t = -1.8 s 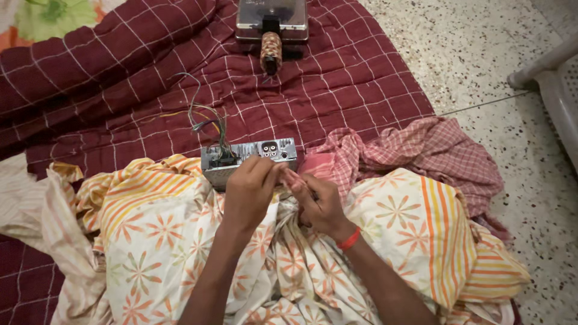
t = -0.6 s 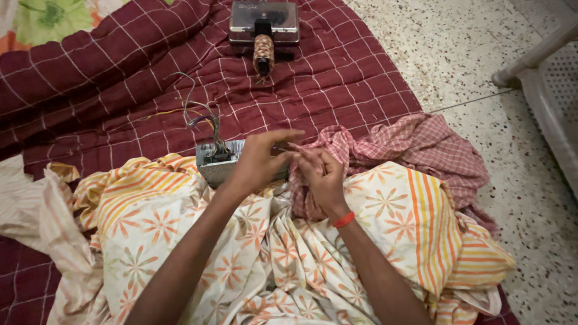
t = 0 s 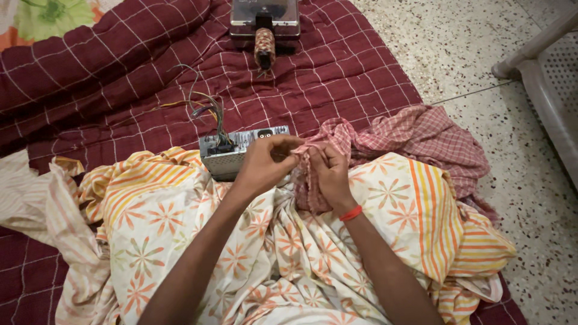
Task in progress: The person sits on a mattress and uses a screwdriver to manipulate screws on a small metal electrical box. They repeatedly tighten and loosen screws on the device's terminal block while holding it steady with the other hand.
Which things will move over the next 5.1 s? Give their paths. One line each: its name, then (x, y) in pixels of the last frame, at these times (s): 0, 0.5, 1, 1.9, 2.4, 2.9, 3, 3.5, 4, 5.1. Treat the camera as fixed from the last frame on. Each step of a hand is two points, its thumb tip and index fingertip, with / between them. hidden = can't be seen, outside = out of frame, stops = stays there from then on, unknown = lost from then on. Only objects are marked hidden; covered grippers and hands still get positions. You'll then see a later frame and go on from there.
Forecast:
pink checked cloth: (390, 143) (391, 142) (387, 142) (385, 137) (383, 130) (386, 129) (387, 130) (386, 132) stops
left hand: (298, 154)/(304, 140) (287, 150)/(291, 141) (288, 127)/(291, 121) (283, 126)/(290, 120) (280, 133)/(292, 125) (285, 126)/(292, 112) (287, 126)/(291, 116) (282, 129)/(291, 119) (280, 124)/(288, 123) (293, 120)/(281, 136)
right hand: (313, 150)/(306, 150) (299, 160)/(294, 149) (296, 140)/(296, 151) (290, 139)/(294, 130) (288, 138)/(293, 132) (289, 138)/(294, 136) (290, 137)/(294, 138) (289, 138)/(294, 141) (287, 137)/(293, 141) (286, 145)/(287, 137)

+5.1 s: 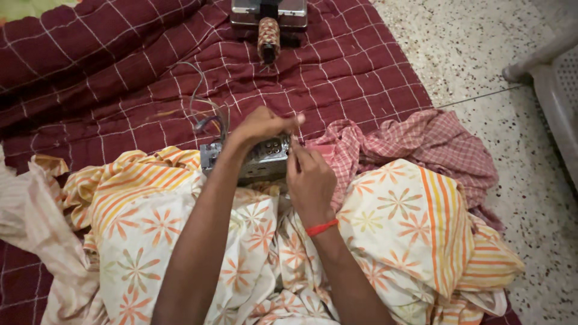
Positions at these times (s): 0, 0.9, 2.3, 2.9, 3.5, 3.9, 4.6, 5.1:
left hand: (298, 122)/(284, 137) (297, 124)/(284, 130) (298, 135)/(302, 129) (287, 133)/(294, 129) (294, 128)/(294, 123) (291, 131)/(296, 124) (293, 128)/(295, 123) (295, 126)/(296, 119)
right hand: (293, 151)/(294, 143) (294, 157)/(293, 139) (296, 144)/(303, 145) (296, 140)/(302, 140) (292, 143)/(298, 136) (292, 146)/(295, 135) (293, 149)/(293, 139) (296, 148)/(297, 140)

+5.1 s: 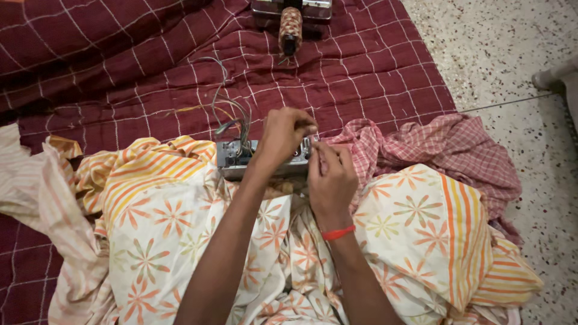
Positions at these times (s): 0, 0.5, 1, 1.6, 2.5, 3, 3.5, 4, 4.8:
left hand: (314, 127)/(315, 121) (313, 123)/(313, 118) (315, 130)/(314, 122) (315, 129)/(312, 122) (312, 130)/(301, 127) (318, 130)/(306, 131) (317, 122)/(304, 123) (322, 131)/(312, 131) (314, 113)/(313, 122)

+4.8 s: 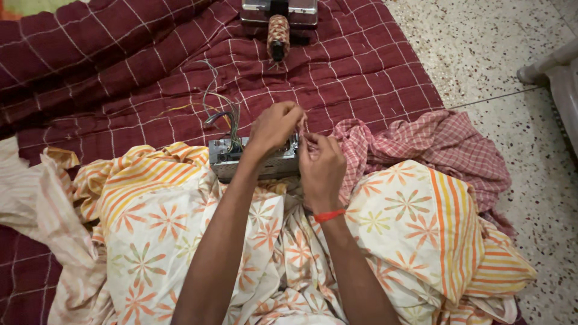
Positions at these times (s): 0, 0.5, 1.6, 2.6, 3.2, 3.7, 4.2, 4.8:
left hand: (300, 111)/(301, 121) (300, 128)/(301, 130) (302, 127)/(302, 121) (305, 128)/(302, 121) (301, 126)/(296, 122) (306, 128)/(303, 119) (303, 132)/(306, 125) (307, 126)/(299, 122)
right hand: (303, 140)/(309, 135) (302, 144)/(307, 135) (301, 144)/(305, 137) (299, 153)/(300, 142) (300, 151)/(300, 138) (298, 154)/(299, 140) (300, 157)/(299, 142) (300, 151)/(300, 134)

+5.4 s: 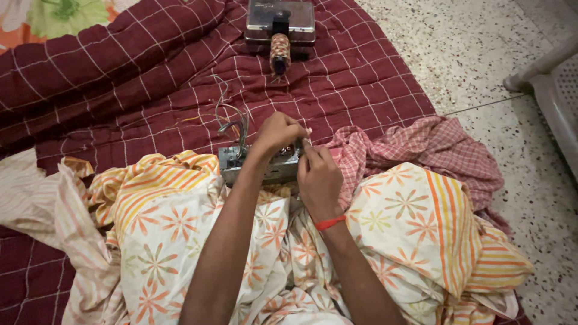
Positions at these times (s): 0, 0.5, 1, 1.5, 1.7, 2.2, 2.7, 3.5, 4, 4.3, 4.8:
left hand: (306, 132)/(301, 133) (304, 127)/(296, 129) (306, 130)/(301, 129) (304, 128)/(300, 127) (303, 125)/(299, 124) (305, 127)/(296, 127) (304, 123)/(286, 121) (315, 131)/(302, 128) stops
right hand: (305, 155)/(304, 140) (306, 154)/(305, 139) (306, 160)/(307, 150) (307, 154)/(308, 143) (304, 153)/(306, 147) (305, 152)/(306, 145) (306, 149)/(309, 144) (307, 155)/(310, 148) (306, 150)/(312, 152) (308, 146)/(314, 148) (306, 154)/(312, 154)

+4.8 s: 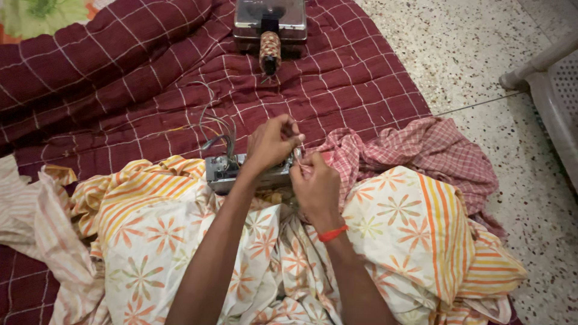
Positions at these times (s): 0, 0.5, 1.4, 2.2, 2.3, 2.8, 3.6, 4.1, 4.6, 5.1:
right hand: (297, 165)/(303, 164) (299, 157)/(303, 146) (299, 159)/(300, 150) (298, 163)/(302, 160) (299, 160)/(302, 154) (297, 159)/(301, 151) (297, 162)/(302, 151) (305, 157)/(309, 148) (311, 149)/(307, 145) (305, 156)/(309, 136)

